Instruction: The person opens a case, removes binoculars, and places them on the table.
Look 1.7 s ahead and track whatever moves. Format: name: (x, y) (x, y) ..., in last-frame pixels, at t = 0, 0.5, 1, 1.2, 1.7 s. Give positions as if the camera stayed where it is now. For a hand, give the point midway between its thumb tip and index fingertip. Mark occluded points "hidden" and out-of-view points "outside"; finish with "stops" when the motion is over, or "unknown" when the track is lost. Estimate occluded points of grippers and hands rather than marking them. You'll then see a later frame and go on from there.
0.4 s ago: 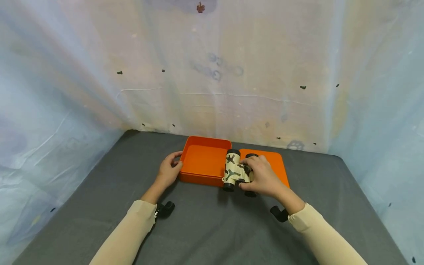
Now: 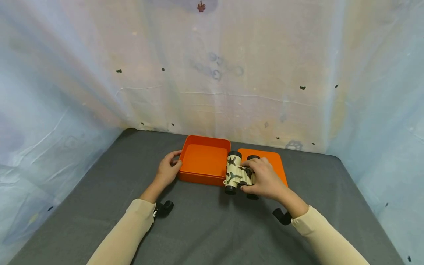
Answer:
camouflage binoculars: (242, 175) (245, 182) (244, 196) (242, 200) (242, 205)
right hand: (238, 177) (242, 185) (240, 199) (239, 203) (239, 209)

